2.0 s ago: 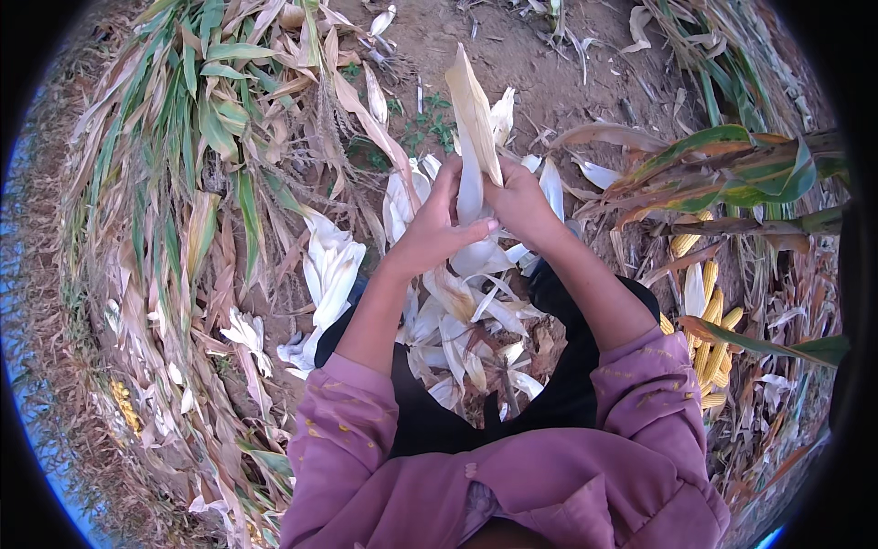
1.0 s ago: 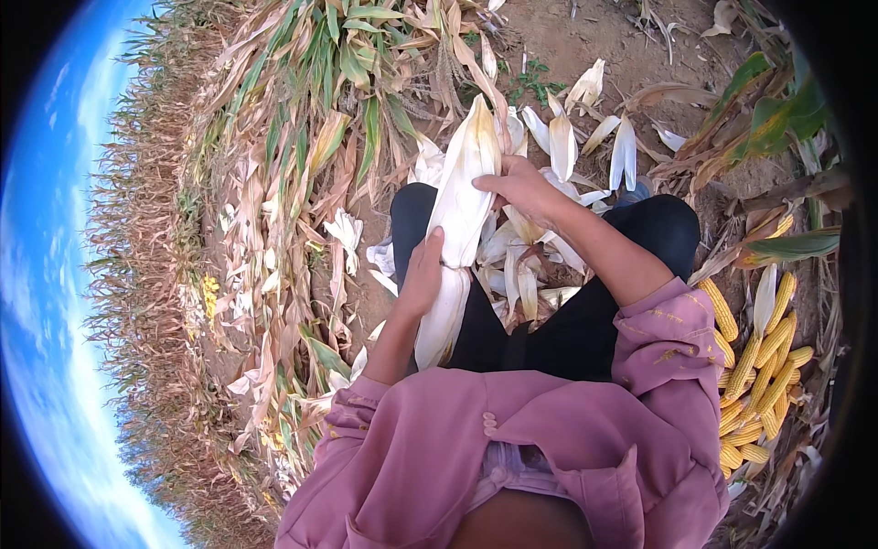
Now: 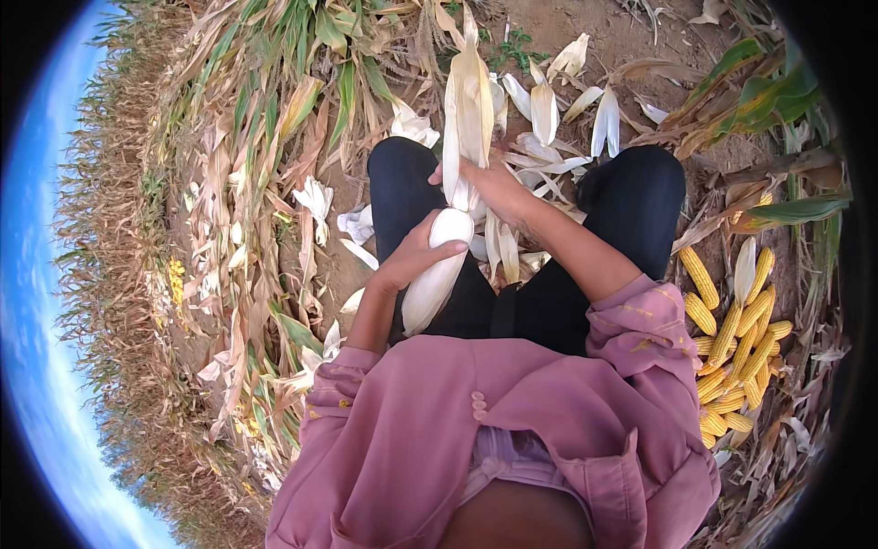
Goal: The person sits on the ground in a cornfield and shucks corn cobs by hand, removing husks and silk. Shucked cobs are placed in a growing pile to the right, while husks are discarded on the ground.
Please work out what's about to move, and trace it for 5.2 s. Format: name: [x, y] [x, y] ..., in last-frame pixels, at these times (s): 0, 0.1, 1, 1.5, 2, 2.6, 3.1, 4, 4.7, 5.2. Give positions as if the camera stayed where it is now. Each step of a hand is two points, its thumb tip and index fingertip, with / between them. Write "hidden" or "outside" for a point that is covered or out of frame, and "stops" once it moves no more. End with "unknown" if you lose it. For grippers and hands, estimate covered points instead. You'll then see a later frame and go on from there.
ear of yellow corn: [435, 270] [436, 270] [482, 247] [476, 249] [423, 181] [450, 160] [448, 145] [445, 145] [449, 145] [461, 160]
bunch of dry outer husks: [466, 117] [465, 115] [551, 114] [570, 98] [537, 129] [521, 141] stops
left hand: [467, 242]/[460, 221] [469, 238]/[460, 215] [464, 179]/[509, 201] [460, 192]/[503, 204] [371, 124]/[420, 123] [426, 126]/[451, 120] [433, 121]/[442, 107] [429, 119]/[440, 107] [435, 120]/[438, 103] [444, 121]/[461, 114]
right hand: [451, 155]/[435, 174] [453, 151]/[435, 171] [528, 117]/[528, 115] [564, 104]/[547, 113] [550, 128]/[583, 104] [457, 196]/[467, 152] [468, 179]/[484, 167] [476, 183]/[488, 164] [488, 192]/[488, 159] [504, 158]/[500, 156]

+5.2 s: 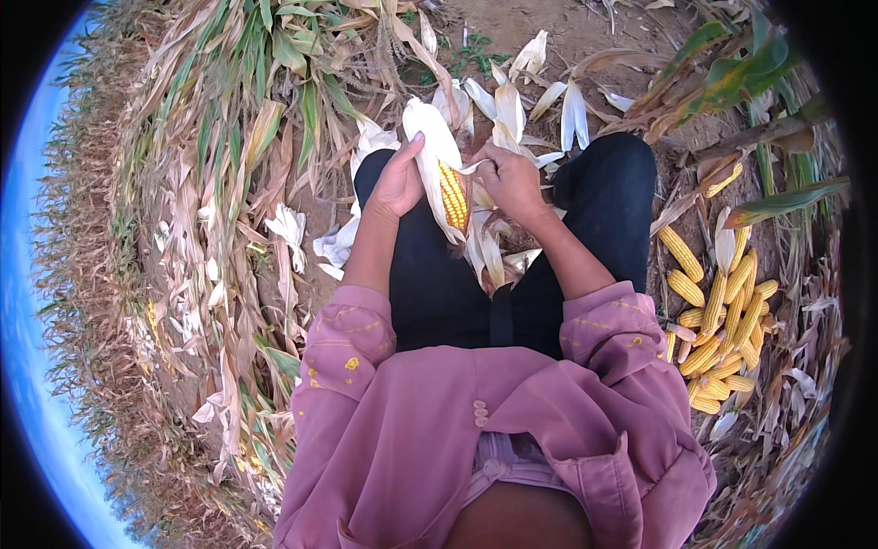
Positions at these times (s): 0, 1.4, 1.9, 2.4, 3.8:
ear of yellow corn: [439, 172] [424, 203] [433, 211] [436, 218] [453, 218]
broad white inner husk: [469, 167] [512, 129] [516, 102] [512, 103] [473, 109]
long white husk strips: hidden hidden hidden [415, 171] [384, 188]
left hand: [419, 134]/[434, 125] [421, 164]/[455, 183] [433, 170]/[464, 193] [444, 174]/[465, 188] [433, 169]/[487, 173]
right hand: [483, 164]/[477, 163] [542, 111]/[543, 101] [485, 130]/[481, 129] [475, 142]/[476, 138] [485, 80]/[477, 101]

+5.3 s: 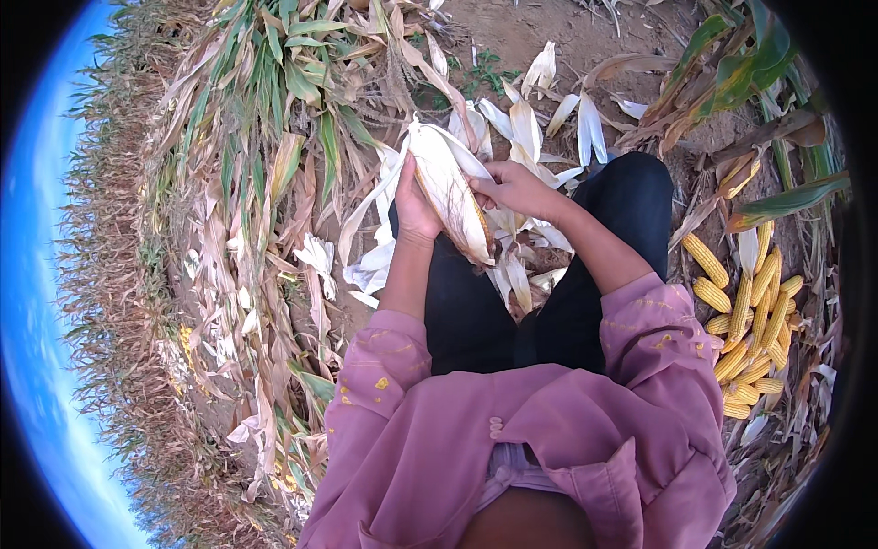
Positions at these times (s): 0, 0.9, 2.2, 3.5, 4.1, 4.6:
ear of yellow corn: [450, 195] [476, 212] [487, 218] [430, 178] stops
long white husk strips: [370, 203] [449, 179] [543, 125] hidden hidden hidden
left hand: [402, 154]/[437, 142] [448, 167]/[465, 156] [482, 182]/[505, 179] [387, 148]/[402, 134] unknown
right hand: [472, 184]/[474, 194] [473, 175]/[485, 149] [540, 101]/[536, 107] [474, 186]/[485, 180] [472, 215]/[477, 186] [485, 216]/[478, 186]

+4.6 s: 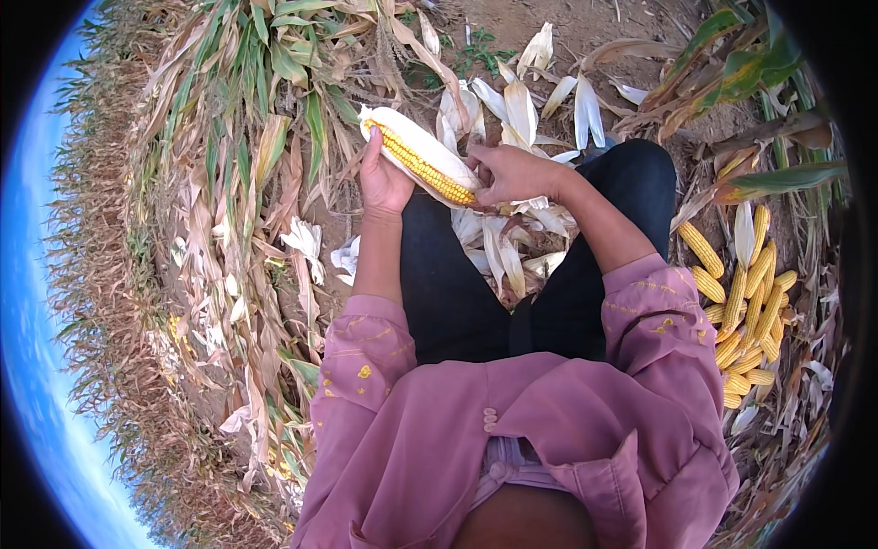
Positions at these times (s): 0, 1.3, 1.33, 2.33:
ear of yellow corn: [421, 159] [430, 197] [428, 197] [431, 180]
left hand: [371, 130]/[387, 114] [410, 139]/[444, 146] [407, 138]/[443, 145] [385, 130]/[423, 123]
right hand: [482, 200]/[474, 169] [560, 63]/[550, 58] [558, 66]/[548, 63] [443, 209]/[445, 171]

